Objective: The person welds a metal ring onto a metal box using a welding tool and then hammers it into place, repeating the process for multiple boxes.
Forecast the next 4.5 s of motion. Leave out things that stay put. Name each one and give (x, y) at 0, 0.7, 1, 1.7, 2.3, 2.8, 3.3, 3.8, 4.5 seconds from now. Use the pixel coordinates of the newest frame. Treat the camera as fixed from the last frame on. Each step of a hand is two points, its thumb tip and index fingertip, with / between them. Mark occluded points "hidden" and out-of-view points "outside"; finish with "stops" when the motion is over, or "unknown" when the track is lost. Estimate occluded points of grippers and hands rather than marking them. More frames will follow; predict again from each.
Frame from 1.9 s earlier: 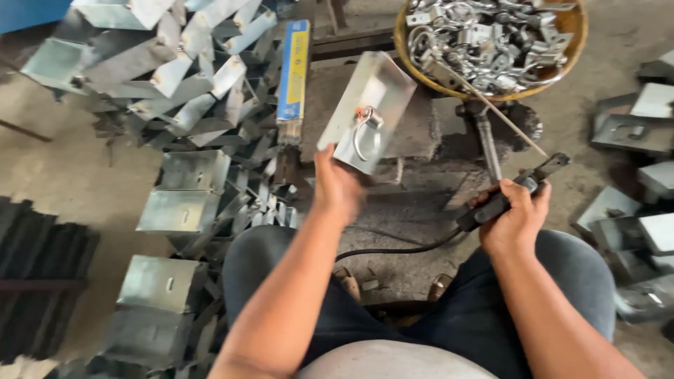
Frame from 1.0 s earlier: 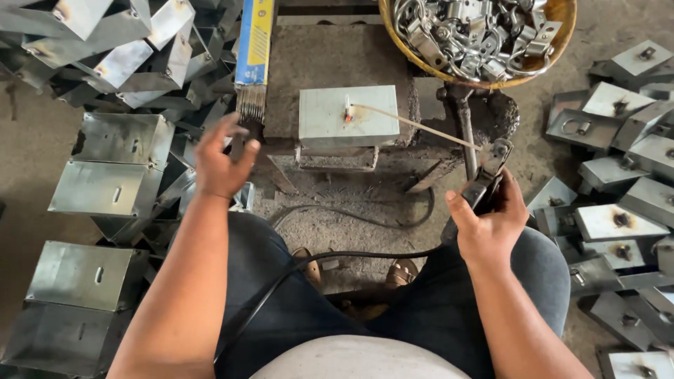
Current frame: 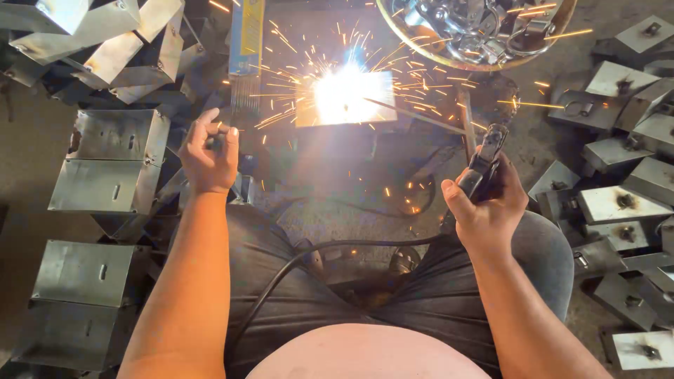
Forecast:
welding electrode holder with rod: (479, 171) (406, 233) (354, 250) (333, 234) (330, 228) (343, 224) (504, 207) (515, 193) (525, 182)
left hand: (235, 130)/(216, 111) (380, 244)/(383, 226) (379, 237)/(376, 224) (384, 238)/(388, 221) (392, 231)/(392, 219) (387, 234)/(386, 216) (378, 236)/(373, 213) (370, 233)/(367, 216) (369, 229)/(368, 212)
right hand: (447, 182)/(475, 153) (403, 245)/(443, 191) (360, 268)/(376, 218) (362, 245)/(373, 201) (367, 241)/(374, 196) (378, 232)/(403, 190) (497, 200)/(537, 168) (477, 200)/(512, 167) (484, 190)/(506, 168)

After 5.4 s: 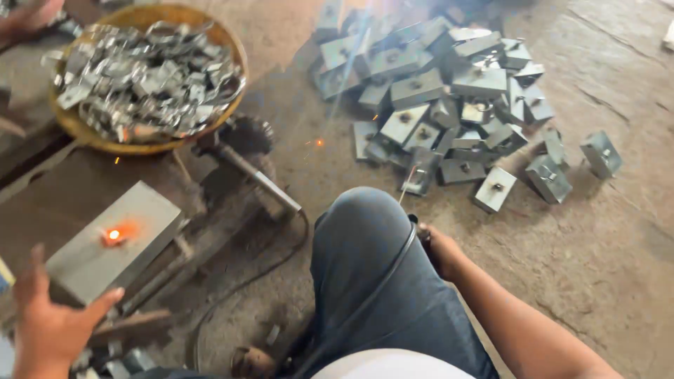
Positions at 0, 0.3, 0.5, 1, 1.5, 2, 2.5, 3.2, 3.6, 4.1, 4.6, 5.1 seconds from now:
galvanized metal box with ring: (114, 242) (94, 267) (204, 234) (428, 42) stops
welding electrode holder with rod: (420, 234) (450, 224) (452, 226) (452, 226) (452, 226) (452, 226) (452, 226) (452, 226) (452, 226) (452, 226) (452, 226) hidden
slotted galvanized metal box: hidden hidden hidden hidden outside outside outside (195, 268) (180, 286) (150, 286) (160, 296) (160, 296)
metal ring with bracket: hidden hidden hidden hidden hidden hidden hidden hidden hidden hidden (217, 206) (192, 311)
left hand: (114, 296)/(34, 254) (117, 284)/(102, 215) (205, 224)/(220, 161) (297, 210)/(280, 169) outside outside outside (146, 247)/(140, 235) (142, 264)/(135, 264) (266, 108)/(250, 94) (175, 190)/(179, 186) (143, 304)/(153, 286)
right hand: (419, 233)/(412, 234) (445, 228)/(438, 232) (438, 221)/(433, 224) (450, 199)/(445, 203) (375, 140)/(376, 145) (308, 176)/(311, 179) (289, 203)/(289, 203) (233, 288)/(234, 258) (238, 280)/(231, 276) (240, 264)/(239, 256) (267, 199)/(240, 246) (229, 321)/(230, 325)

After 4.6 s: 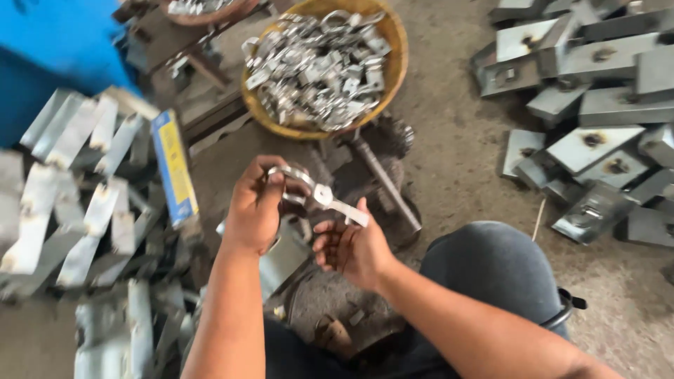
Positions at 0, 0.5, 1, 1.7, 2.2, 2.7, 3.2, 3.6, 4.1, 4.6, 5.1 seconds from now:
slotted galvanized metal box: (276, 255) (276, 255) (276, 255) (265, 240) (268, 239) (267, 237) (276, 234) (274, 237) (210, 249) (218, 219) (222, 209)
metal ring with bracket: (313, 195) (266, 272) (263, 254) (231, 242) (239, 236) (239, 238) (249, 234) (252, 235) (195, 252) (213, 216) (216, 203)
steel-handled hammer: (381, 177) (381, 177) (381, 177) (345, 177) (373, 207) (436, 273) (287, 253) (287, 272) (304, 230) (341, 181) (338, 197)
left hand: (283, 173)/(288, 169) (236, 250)/(248, 238) (229, 232)/(239, 230) (211, 223)/(207, 218) (217, 219)/(216, 214) (219, 225)/(209, 216) (227, 224)/(222, 221) (230, 225)/(224, 223) (180, 247)/(170, 248) (228, 232)/(208, 216) (212, 198)/(209, 195)
right hand: (359, 201)/(321, 234) (290, 294)/(290, 296) (298, 271)/(302, 259) (356, 231)/(372, 220) (371, 292)/(380, 276) (402, 280)/(404, 271) (328, 297)/(343, 293) (325, 297)/(341, 287) (366, 242)/(373, 226) (394, 203)/(395, 173) (594, 255)/(602, 284)

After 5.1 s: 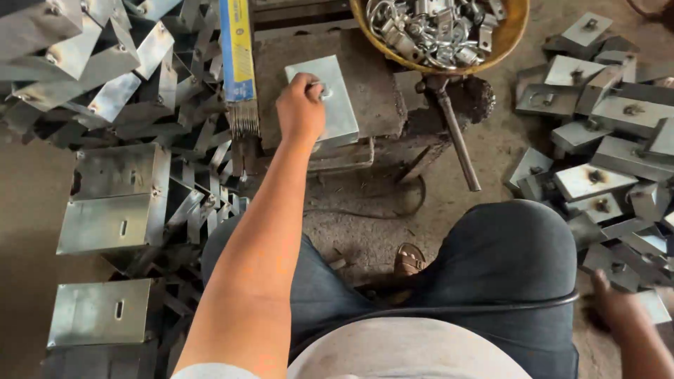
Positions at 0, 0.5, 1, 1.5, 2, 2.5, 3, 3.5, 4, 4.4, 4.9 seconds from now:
welding electrode holder with rod: hidden hidden (606, 159) (454, 160) (439, 156) (439, 154) (435, 156) (437, 157) (434, 158) stops
left hand: (318, 85)/(316, 82) (317, 84)/(314, 78) (316, 84)/(314, 80) (314, 87)/(314, 83) (316, 87)/(315, 82) (317, 85)/(319, 78) (317, 85)/(317, 80) (313, 88)/(310, 83) (314, 89)/(310, 83) (313, 98)/(290, 82) (313, 88)/(308, 85)
right hand: (591, 266)/(583, 292) (580, 256)/(568, 252) (624, 119)/(631, 114) (421, 166)/(454, 133) (412, 167)/(440, 135) (411, 166)/(436, 134) (407, 167)/(433, 136) (413, 161)/(433, 136) (417, 164)/(433, 138) (410, 165)/(429, 139) (408, 167)/(428, 136)

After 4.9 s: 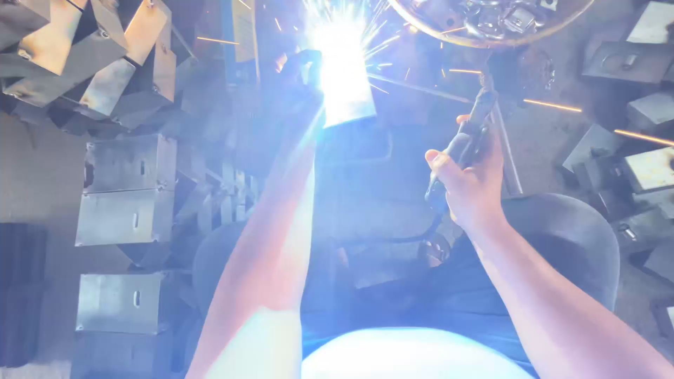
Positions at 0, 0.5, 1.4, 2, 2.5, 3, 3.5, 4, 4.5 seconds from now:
welding electrode holder with rod: (463, 145) (501, 155) (521, 199) (525, 175) (519, 149) (531, 152) (519, 153) (533, 205) (308, 304)
slotted galvanized metal box: (340, 77) (340, 77) (295, 96) (348, 101) (359, 92) stops
metal ring with bracket: (336, 68) (336, 68) (301, 121) (346, 95) hidden hidden hidden (362, 85) (362, 85)
left hand: (326, 62)/(320, 59) (297, 85)/(278, 79) (262, 150)/(335, 134) (312, 149)/(289, 70) (258, 157)/(223, 120) (239, 153)/(204, 126) (240, 152)/(208, 127) (371, 222)/(367, 202) (385, 240)/(381, 215)
right hand: (433, 158)/(462, 119) (471, 141)/(494, 116) (499, 129)/(507, 127) (452, 155)/(485, 121) (449, 152)/(472, 116) (455, 152)/(475, 116) (452, 153)/(473, 119) (497, 153)/(525, 110) (386, 226)/(397, 189)

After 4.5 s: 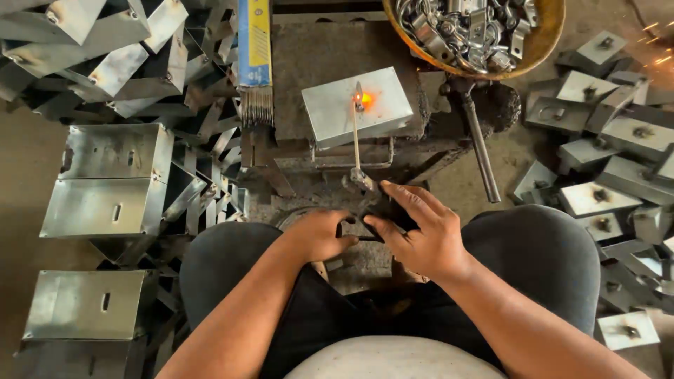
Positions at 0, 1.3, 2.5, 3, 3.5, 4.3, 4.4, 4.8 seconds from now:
welding electrode holder with rod: (385, 205) (301, 200) (597, 285) (621, 330) (621, 330) hidden hidden hidden
slotted galvanized metal box: (357, 107) (357, 107) (357, 107) (391, 108) outside hidden hidden hidden
metal ring with bracket: (359, 99) (359, 99) (359, 99) (580, 103) outside hidden hidden hidden
left hand: (353, 245)/(349, 222) (356, 240)/(361, 213) (311, 147)/(282, 65) (363, 128)/(403, 75) (647, 130)/(638, 61) (382, 252)/(381, 226) (345, 206)/(338, 183) outside
right hand: (370, 218)/(385, 181) (372, 205)/(387, 170) (578, 286)/(548, 281) (537, 336)/(526, 333) (546, 336)/(532, 332) (517, 247)/(499, 244) (474, 230)/(458, 230) (405, 213)/(394, 216)

